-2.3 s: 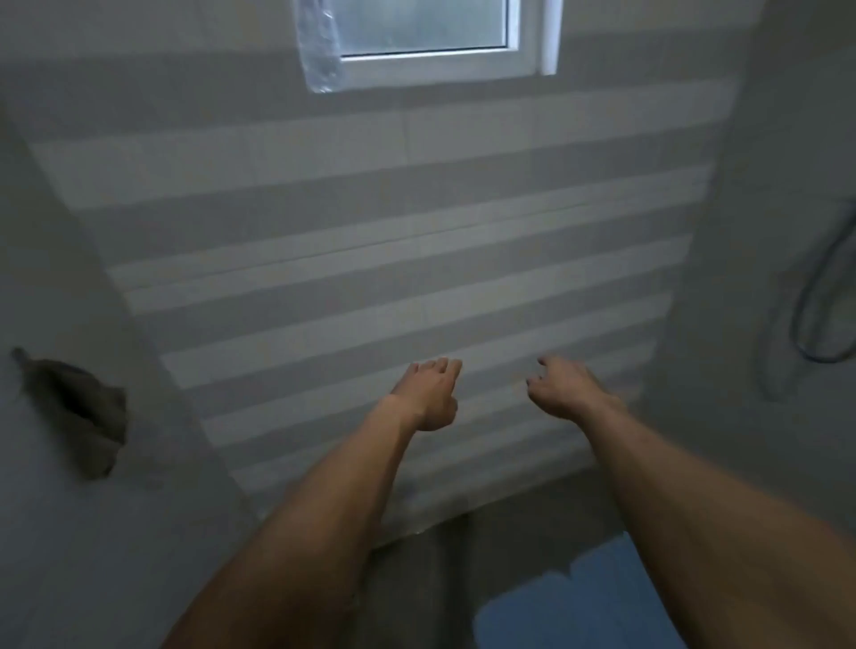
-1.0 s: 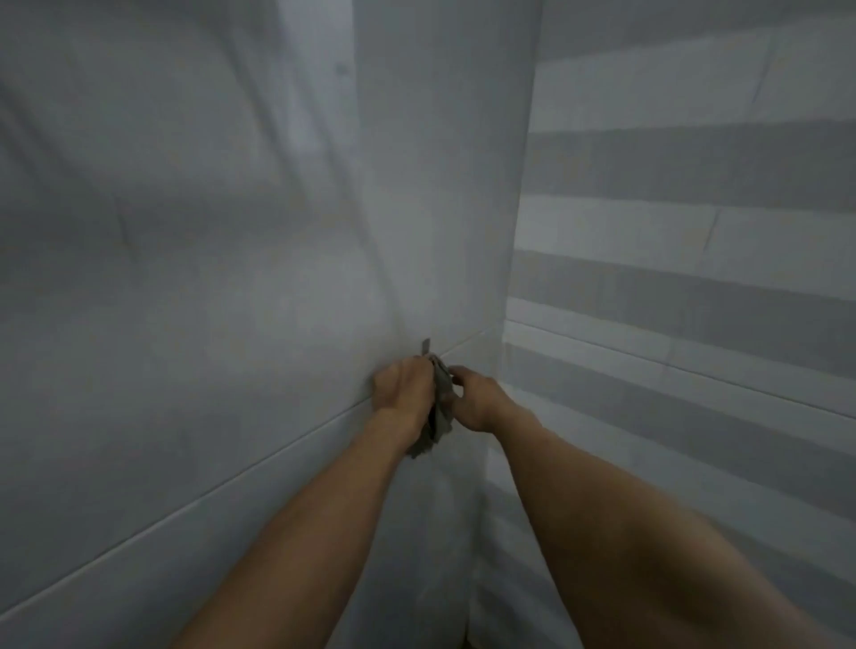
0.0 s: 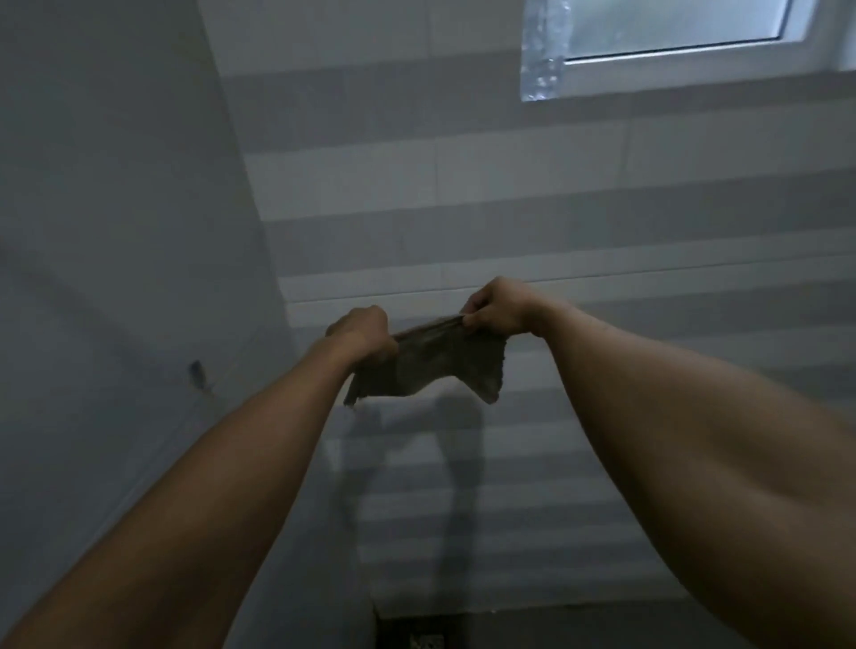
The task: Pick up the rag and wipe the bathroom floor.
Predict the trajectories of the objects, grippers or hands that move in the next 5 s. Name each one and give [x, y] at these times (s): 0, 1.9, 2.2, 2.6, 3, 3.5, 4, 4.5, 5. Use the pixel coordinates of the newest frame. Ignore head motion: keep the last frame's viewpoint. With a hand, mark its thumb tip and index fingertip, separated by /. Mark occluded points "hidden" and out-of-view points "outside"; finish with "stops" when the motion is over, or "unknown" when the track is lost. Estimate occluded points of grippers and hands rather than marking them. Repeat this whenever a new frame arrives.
grey-brown rag: [431, 359] outside outside outside outside outside outside outside outside
left hand: [392, 349]/[383, 349] [567, 641]/[566, 638] [591, 643]/[598, 637] outside outside outside outside outside outside/[679, 645]
right hand: [460, 322]/[461, 324] outside outside outside outside outside outside outside outside

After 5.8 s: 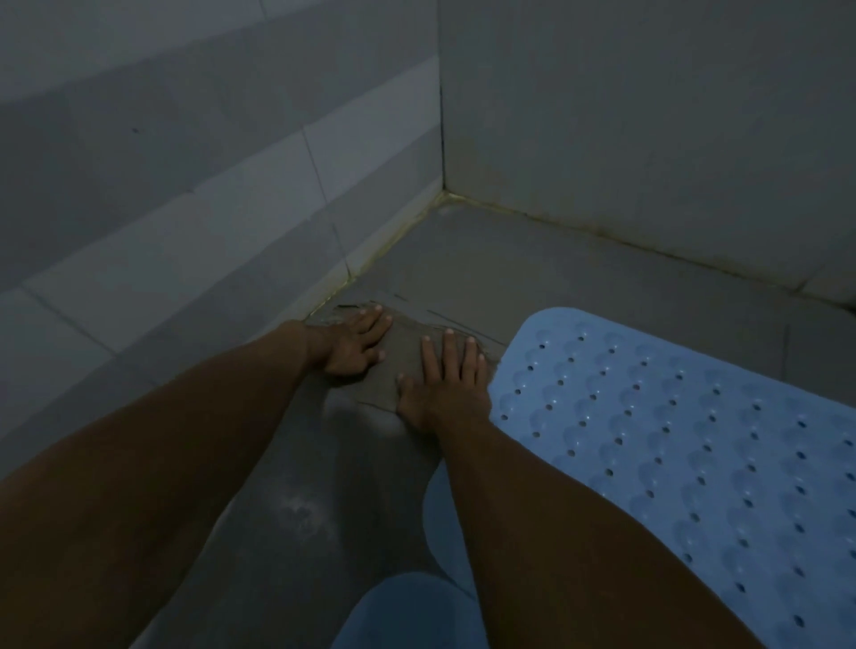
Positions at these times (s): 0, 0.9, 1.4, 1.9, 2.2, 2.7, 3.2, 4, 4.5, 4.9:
grey-brown rag: [399, 359] [486, 271] [591, 278] [711, 324] [807, 363] outside outside outside outside outside
left hand: [386, 353]/[387, 315] [474, 265]/[469, 241] unknown
right hand: [401, 371]/[430, 332] [492, 275]/[511, 251] [604, 287]/[615, 263] [733, 337]/[742, 306] [841, 383]/[841, 345] outside outside outside outside outside

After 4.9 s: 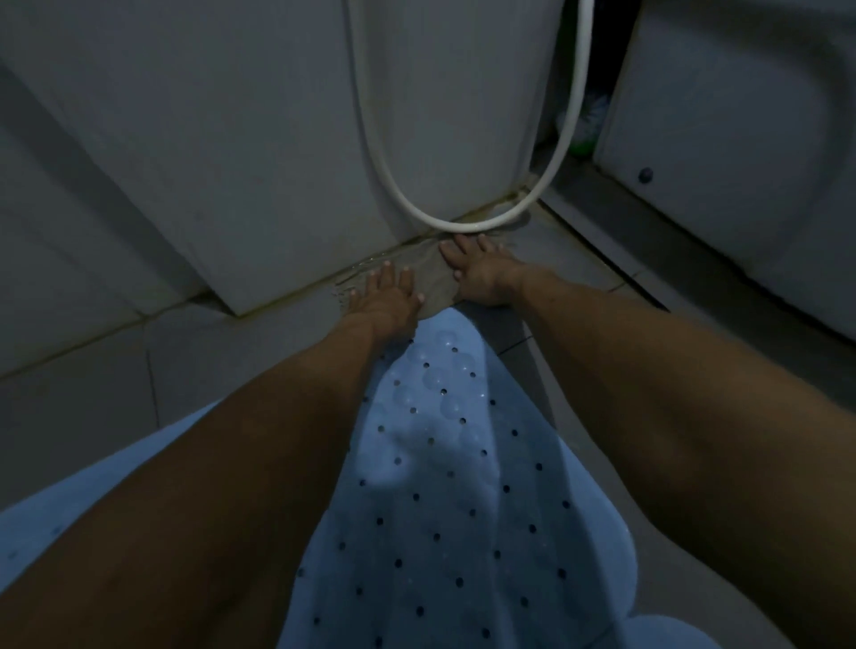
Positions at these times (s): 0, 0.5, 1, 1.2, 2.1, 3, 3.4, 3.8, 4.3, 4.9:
grey-brown rag: [428, 276] [521, 289] [627, 396] [680, 458] outside outside outside outside hidden hidden
left hand: [414, 301]/[404, 267] [509, 307]/[491, 279] [627, 428]/[596, 379] [697, 507]/[659, 442] outside outside outside outside unknown
right hand: [447, 280]/[446, 242] [549, 284]/[535, 255] [671, 395]/[650, 352] [738, 459]/[711, 408] outside outside outside outside unknown

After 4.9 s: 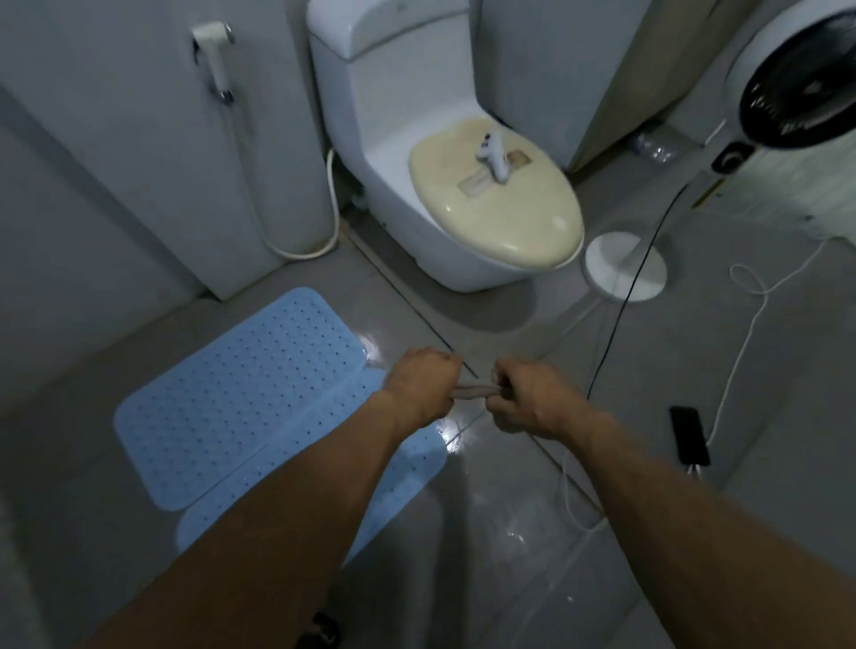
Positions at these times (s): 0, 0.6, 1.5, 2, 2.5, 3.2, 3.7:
grey-brown rag: [475, 392] [398, 126] outside hidden hidden hidden hidden
left hand: [449, 392]/[449, 372] [385, 125]/[350, 112] outside unknown
right hand: [490, 402]/[503, 390] [436, 112]/[428, 84] outside unknown

